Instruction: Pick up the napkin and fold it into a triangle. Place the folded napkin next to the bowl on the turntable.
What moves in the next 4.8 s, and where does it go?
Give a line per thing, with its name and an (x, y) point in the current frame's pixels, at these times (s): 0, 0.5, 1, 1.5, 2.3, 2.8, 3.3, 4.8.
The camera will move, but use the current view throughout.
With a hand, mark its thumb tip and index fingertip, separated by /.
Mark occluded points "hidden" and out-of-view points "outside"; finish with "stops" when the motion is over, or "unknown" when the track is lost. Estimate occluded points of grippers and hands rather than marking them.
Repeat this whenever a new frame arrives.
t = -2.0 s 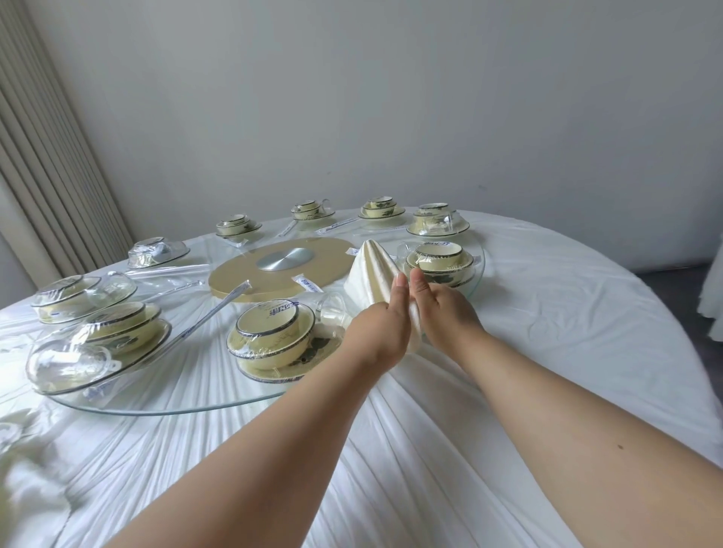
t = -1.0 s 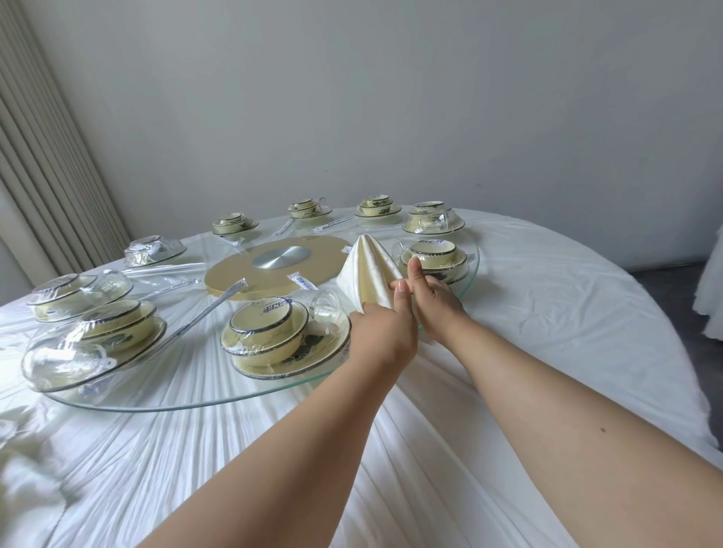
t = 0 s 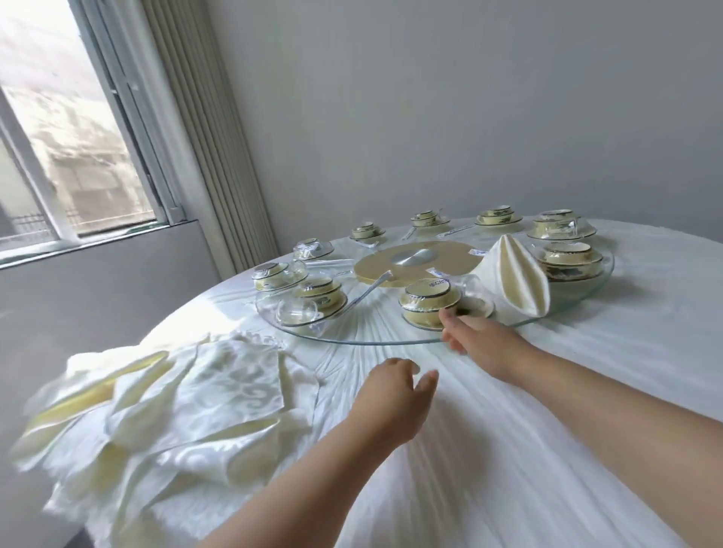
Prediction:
cream damask cloth napkin: (203, 395) (190, 399) (159, 387) (246, 450) (246, 436) (282, 442) (460, 470) (493, 518)
left hand: (433, 367)/(419, 370) (177, 384)/(151, 380) (257, 340)/(258, 368) (308, 369)/(289, 350) (323, 426)/(309, 449) (356, 416)/(341, 445) (456, 445)/(447, 479) (401, 387)/(393, 404)
right hand: (439, 308)/(437, 341) (416, 389)/(422, 404) (420, 375)/(433, 398) (405, 329)/(389, 346) (377, 313)/(376, 314) (496, 317)/(487, 331) (693, 350)/(701, 359) (472, 425)/(498, 430)

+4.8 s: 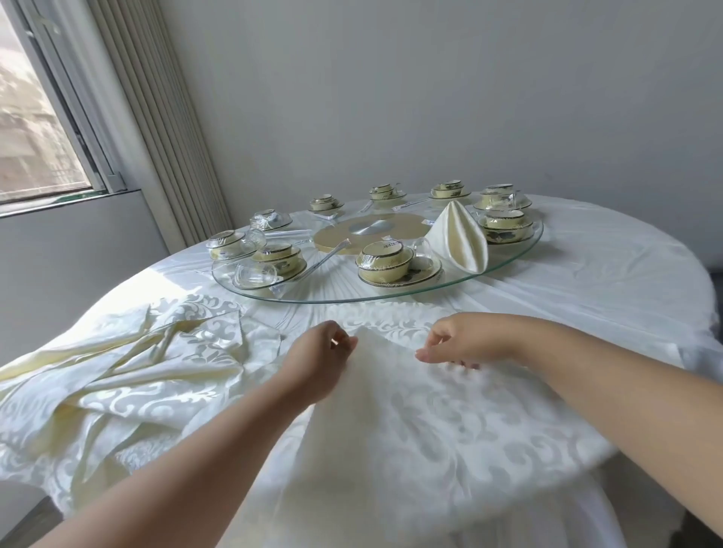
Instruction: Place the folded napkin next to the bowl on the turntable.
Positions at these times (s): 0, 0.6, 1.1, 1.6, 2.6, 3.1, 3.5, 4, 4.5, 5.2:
cream damask cloth napkin: (429, 429) (409, 390) (405, 386) (404, 375) (401, 383) (429, 382) (437, 395) (423, 392) (425, 397) (404, 414)
left hand: (353, 333)/(346, 348) (350, 333)/(335, 337) (347, 331)/(324, 338) (338, 317)/(337, 318) (340, 316)/(313, 324) (353, 321)/(334, 329) (370, 322)/(349, 314) (361, 324)/(345, 315) (399, 382)/(379, 338) (398, 383)/(378, 342)
right hand: (414, 358)/(436, 362) (412, 300)/(440, 293) (396, 290)/(384, 280) (382, 291)/(376, 292) (434, 332)/(446, 311) (505, 334)/(534, 332) (462, 326)/(477, 324) (411, 309)/(425, 302) (414, 306)/(428, 303) (401, 359)/(400, 329)

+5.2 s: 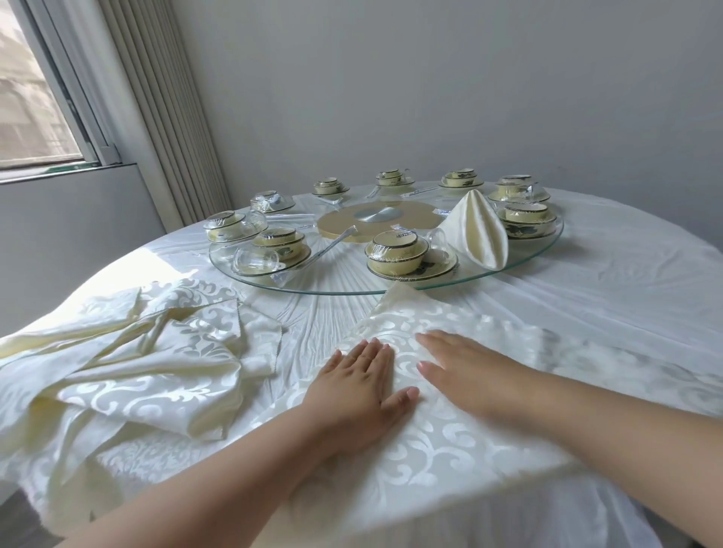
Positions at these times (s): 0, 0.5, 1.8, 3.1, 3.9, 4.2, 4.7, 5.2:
cream damask cloth napkin: (441, 424) (441, 424) (362, 479) (431, 434) (449, 421) (450, 424) (461, 419) (461, 419)
left hand: (412, 386)/(389, 339) (233, 449)/(237, 441) (163, 464)/(184, 437) (362, 317)/(331, 331) (383, 324)/(353, 340) (377, 322)/(348, 340) (361, 294)/(336, 284) (425, 376)/(390, 329)
right hand: (416, 360)/(414, 326) (428, 384)/(425, 340) (324, 497)/(317, 408) (426, 414)/(411, 398) (438, 419)/(403, 374) (415, 401)/(391, 356) (440, 487)/(389, 419) (504, 447)/(449, 450)

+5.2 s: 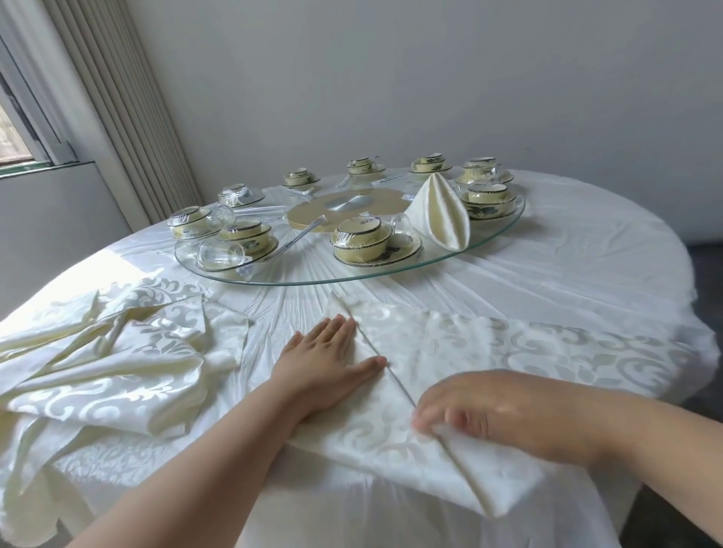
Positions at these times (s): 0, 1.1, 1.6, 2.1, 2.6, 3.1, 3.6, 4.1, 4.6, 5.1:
cream damask cloth napkin: (418, 395) (428, 394) (408, 393) (397, 395) (399, 393) (395, 379) (360, 173) (393, 413) (384, 383) (383, 376)
left hand: (386, 359)/(355, 316) (391, 365)/(352, 313) (382, 357)/(352, 315) (328, 330)/(341, 330) (337, 337)/(304, 333) (340, 318)/(313, 317) (328, 125)/(288, 131) (366, 409)/(321, 406) (355, 358)/(325, 367) (352, 352)/(323, 359)
right hand: (442, 418)/(404, 427) (556, 283)/(559, 298) (382, 305)/(400, 304) (349, 304)/(363, 303) (362, 316)/(380, 306) (357, 293)/(375, 293) (380, 96)/(397, 116) (411, 377)/(439, 378) (397, 345)/(424, 343) (390, 335)/(413, 332)

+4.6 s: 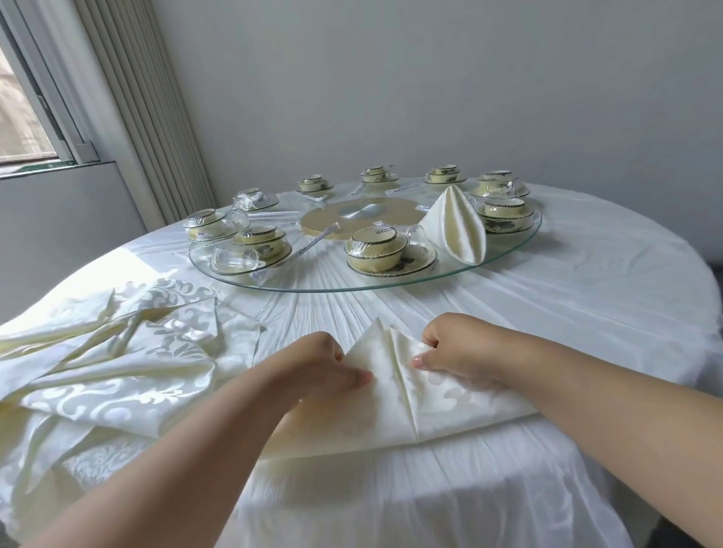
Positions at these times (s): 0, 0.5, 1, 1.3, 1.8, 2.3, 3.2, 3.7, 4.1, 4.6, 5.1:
cream damask cloth napkin: (398, 398) (396, 389) (398, 389) (406, 388) (420, 382) (435, 396) (446, 412) (417, 357) (406, 358) (404, 358) (410, 359)
left hand: (369, 370)/(338, 378) (366, 364)/(336, 370) (371, 369)/(389, 365) (404, 384)/(412, 371) (405, 397)/(412, 376) (440, 399)/(414, 413) (423, 486)/(456, 409) (372, 332)/(385, 353) (355, 311)/(357, 344) (351, 324)/(343, 333) (411, 346)/(399, 316)
right hand: (412, 359)/(440, 359) (405, 348)/(429, 347) (399, 353)/(422, 349) (399, 354)/(421, 346) (345, 341)/(361, 342) (418, 315)/(435, 324) (476, 369)/(413, 360) (442, 325)/(441, 348) (426, 335)/(436, 343) (425, 326)/(457, 340) (421, 328)/(458, 339)

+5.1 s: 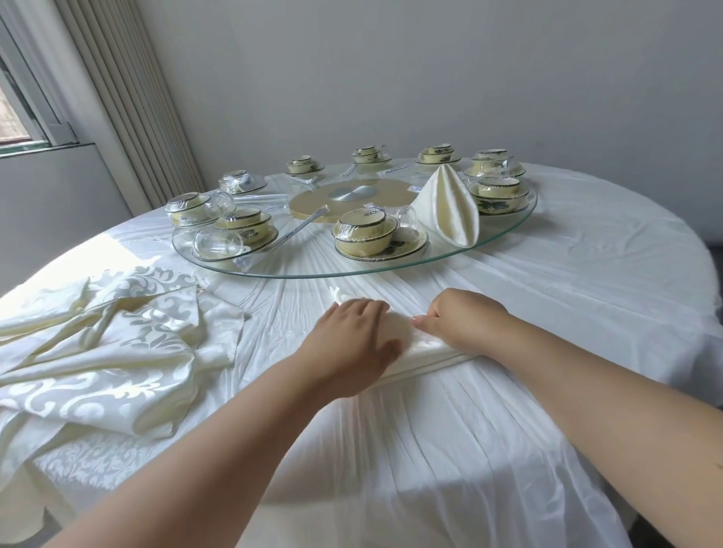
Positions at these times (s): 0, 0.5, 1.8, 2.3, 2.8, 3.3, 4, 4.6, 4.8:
cream damask cloth napkin: (398, 347) (400, 344) (382, 344) (382, 344) (382, 344) (382, 344) (385, 338) (373, 308) (363, 293)
left hand: (399, 333)/(387, 302) (406, 354)/(377, 305) (374, 353)/(346, 295) (378, 381)/(368, 311) (373, 391)/(348, 299) (373, 382)/(351, 294) (371, 350)/(367, 346) (342, 222)/(335, 258) (291, 232)/(299, 255)
right hand: (411, 314)/(449, 325) (433, 320)/(460, 330) (423, 379)/(404, 323) (365, 291)/(389, 313) (345, 334)/(352, 294) (420, 343)/(397, 299) (395, 377)/(397, 339) (378, 292)/(417, 304) (384, 282)/(419, 296)

